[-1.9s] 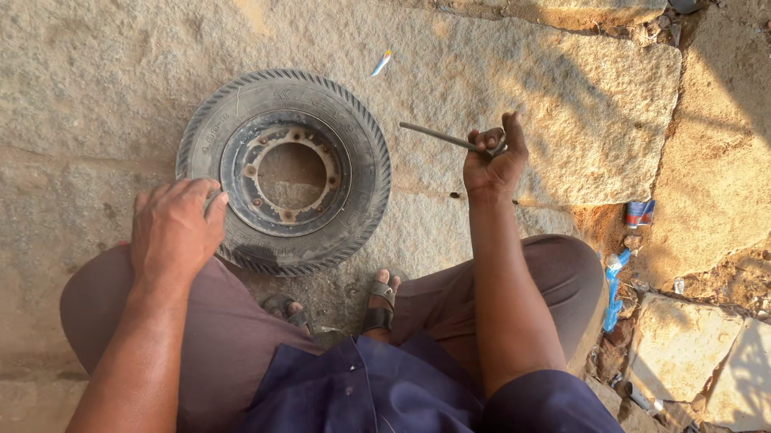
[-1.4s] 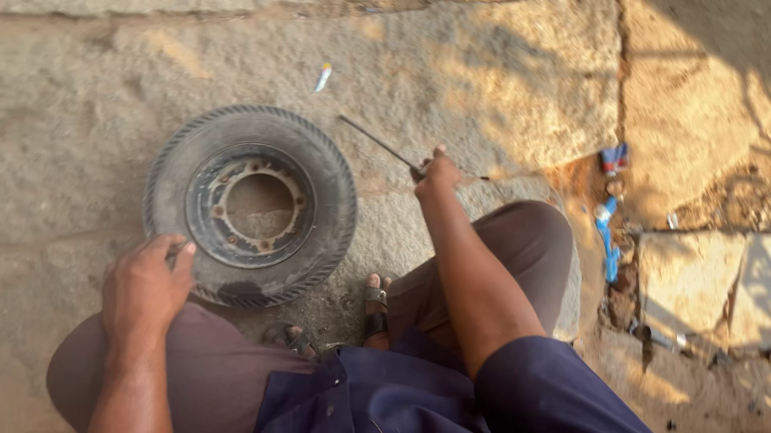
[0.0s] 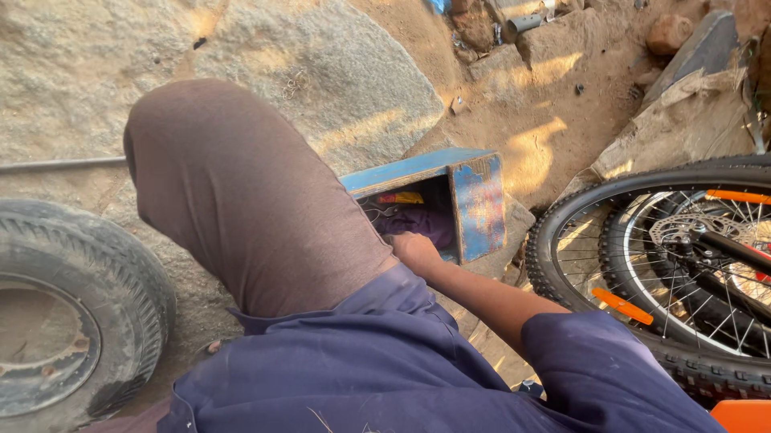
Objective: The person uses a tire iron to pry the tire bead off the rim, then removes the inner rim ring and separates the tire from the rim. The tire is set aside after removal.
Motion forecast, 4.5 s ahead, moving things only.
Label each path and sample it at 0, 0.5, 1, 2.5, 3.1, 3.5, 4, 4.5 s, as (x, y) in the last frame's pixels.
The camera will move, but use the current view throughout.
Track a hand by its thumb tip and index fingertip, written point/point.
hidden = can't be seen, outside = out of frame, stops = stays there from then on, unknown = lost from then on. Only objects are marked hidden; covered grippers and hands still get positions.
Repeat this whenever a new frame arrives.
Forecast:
small black rubber tire: (36, 331) (36, 331) (36, 331) (36, 331) (20, 281) (26, 285) (11, 295) (51, 299)
dark grey metal rim half: (22, 343) (22, 343) (22, 343) (22, 343) (5, 285) (8, 290) outside (30, 299)
flat-tipped steel tire iron: hidden hidden hidden (153, 263) (172, 264) (147, 244) (167, 262) (167, 228)
right hand: (393, 253)/(391, 246) (405, 243)/(408, 234) (397, 252)/(394, 248) (174, 272)/(179, 250) (188, 277)/(193, 252) (167, 260)/(171, 233) (184, 273)/(186, 251) (191, 245)/(188, 221)

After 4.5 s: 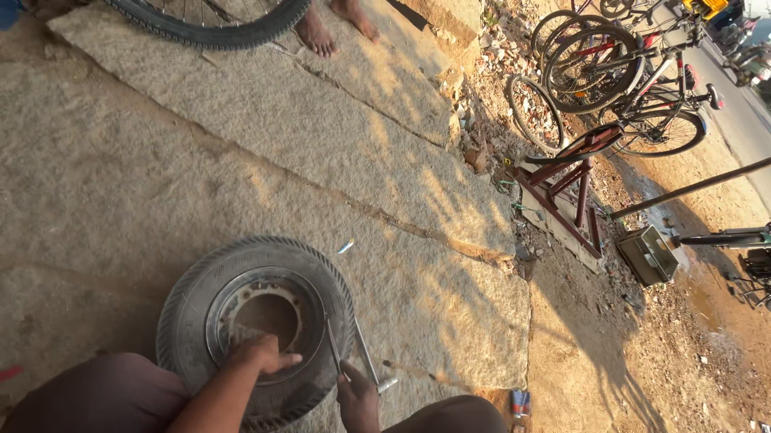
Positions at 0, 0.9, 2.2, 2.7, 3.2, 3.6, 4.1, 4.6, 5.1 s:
small black rubber tire: (257, 331) (260, 338) (274, 342) (283, 336) (269, 340) (265, 358) (265, 348) (267, 360) (262, 341)
dark grey metal rim half: (265, 324) (269, 336) (281, 334) (291, 337) (278, 345) (272, 368) (273, 355) (280, 366) (274, 350)
flat-tipped steel tire iron: (336, 357) (348, 363) (357, 372) (374, 362) (372, 345) (387, 354) (372, 326) (373, 340) (364, 312)
left hand: (296, 352)/(268, 351) (281, 357)/(262, 358) (286, 369)/(279, 366) (346, 385)/(315, 350) (363, 278)/(350, 276) (377, 286)/(359, 268) (373, 279)/(356, 268) (369, 283)/(356, 277) (343, 256)/(319, 241)
right hand: (340, 378)/(344, 364) (359, 380)/(358, 371) (369, 390)/(364, 382) (381, 379)/(380, 367) (387, 351)/(383, 348) (399, 341)/(394, 347) (376, 331)/(370, 336) (376, 330)/(372, 335) (381, 319)/(375, 324)

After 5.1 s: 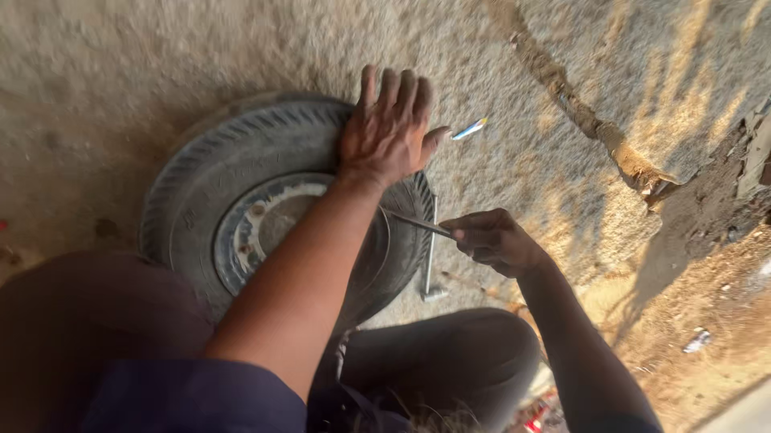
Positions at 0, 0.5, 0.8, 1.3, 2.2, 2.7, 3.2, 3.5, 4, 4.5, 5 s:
small black rubber tire: (287, 223) (294, 238) (292, 213) (292, 225) (301, 245) (281, 200) (294, 185) (307, 210) (298, 194) (302, 205) (300, 204)
dark grey metal rim half: (301, 244) (305, 257) (304, 235) (306, 243) (318, 257) (294, 208) (306, 192) (321, 220) (313, 202) (315, 210) (316, 212)
flat-tipped steel tire iron: (431, 227) (418, 235) (429, 260) (418, 296) (393, 292) (379, 290) (356, 305) (346, 327) (327, 315) (277, 226) (320, 154)
left hand: (440, 136)/(413, 88) (434, 145)/(403, 121) (425, 125)/(391, 107) (422, 128)/(393, 119) (473, 228)/(454, 193) (426, 197)/(416, 173) (185, 197)/(161, 205) (187, 198)/(158, 205) (187, 195)/(159, 203) (184, 197)/(156, 203) (182, 200)/(155, 203)
right hand: (451, 254)/(438, 246) (438, 240)/(428, 236) (457, 272)/(447, 269) (439, 324)/(431, 308) (394, 351)/(387, 339) (390, 310)/(387, 289) (369, 334)/(366, 326) (352, 326)/(347, 333) (347, 332)/(352, 337) (306, 262)/(295, 234) (345, 183)/(340, 171)

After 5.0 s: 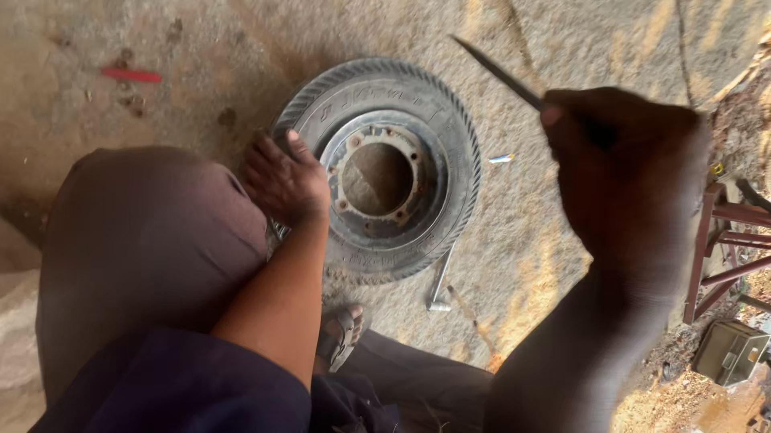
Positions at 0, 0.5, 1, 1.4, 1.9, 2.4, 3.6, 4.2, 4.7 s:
small black rubber tire: (373, 170) (377, 167) (386, 158) (374, 153) (377, 143) (512, 211) (386, 149) (378, 131) (397, 143)
dark grey metal rim half: (383, 180) (386, 174) (394, 164) (385, 156) (386, 148) hidden hidden hidden hidden
beige metal rim half: hidden hidden hidden hidden hidden hidden (391, 151) (384, 136) (405, 147)
flat-tipped steel tire iron: (520, 89) (485, 247) (444, 268) (490, 343) (513, 346) (517, 353) (444, 274) (431, 237) (378, 252)
left hand: (291, 134)/(256, 134) (293, 130)/(259, 131) (339, 125)/(308, 104) (419, 234)/(395, 179) (435, 217)/(405, 186) (512, 146)/(521, 166) (419, 168)/(396, 118) (400, 234)/(392, 168) (470, 159)/(454, 119)
right hand: (535, 109)/(525, 105) (496, 257)/(491, 262) (446, 294)/(445, 292) (488, 362)/(497, 347) (498, 374)/(513, 372) (500, 383)/(515, 379) (456, 297)/(447, 281) (430, 255)/(433, 239) (392, 265)/(391, 272)

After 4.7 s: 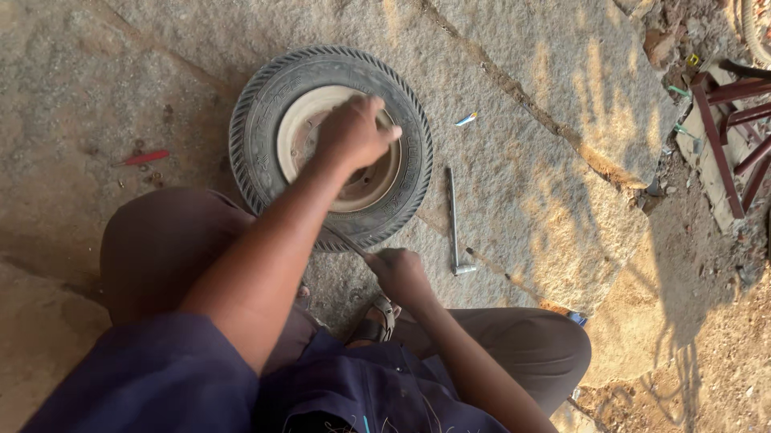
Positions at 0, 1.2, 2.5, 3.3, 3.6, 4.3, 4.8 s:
beige metal rim half: (340, 149) (334, 161) (341, 147) (338, 143) (342, 148) outside (72, 6)
flat-tipped steel tire iron: (355, 248) (388, 250) (415, 187) (407, 209) stops
left hand: (394, 138)/(372, 113) (290, 105)/(261, 121) (313, 100)/(276, 114) (300, 107)/(282, 114) (318, 104)/(290, 104) (267, 11)/outside (145, 23)/(113, 3)
right hand: (369, 254)/(375, 263) (395, 253)/(397, 274) (420, 204)/(419, 222) (416, 226)/(410, 243) (411, 228)/(404, 248) stops

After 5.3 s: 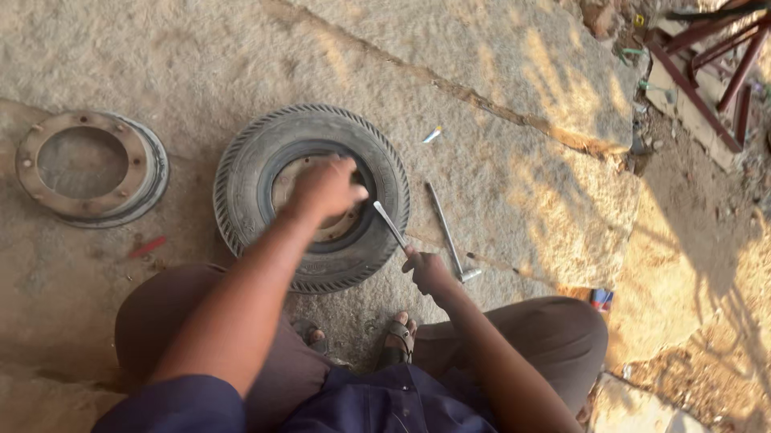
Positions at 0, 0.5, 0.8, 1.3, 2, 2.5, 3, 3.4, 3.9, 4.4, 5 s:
small black rubber tire: (312, 197) (335, 190) (382, 197) (350, 107) (380, 81) (379, 101) (397, 95) (397, 96) (372, 97) (371, 96) (397, 106)
dark grey metal rim half: (316, 202) (342, 191) (354, 172) (383, 130) (378, 129) (385, 145) (401, 143) (403, 139) (405, 121) (408, 125) (409, 151)
flat-tipped steel tire iron: (396, 232) (467, 236) (456, 249) (427, 258) (432, 124) (443, 161) (418, 153) (403, 142) (343, 206) (332, 216) hidden
left hand: (363, 193)/(347, 164) (374, 270)/(389, 204) (391, 210)/(376, 140) (363, 63)/outside (425, 104)/(405, 3) (423, 117)/(404, 12) (445, 107)/(427, 11) (425, 99)/(418, 1) (414, 48)/outside (418, 46)/outside (427, 102)/(407, 5)
right hand: (413, 246)/(411, 268) (473, 259)/(453, 270) (460, 267)/(447, 270) (441, 277)/(436, 266) (437, 143)/(425, 130) (454, 172)/(447, 161) (432, 195)/(424, 160) (413, 191)/(410, 164) (340, 230)/(335, 228) (332, 229)/(330, 225) (386, 196)/(388, 181)

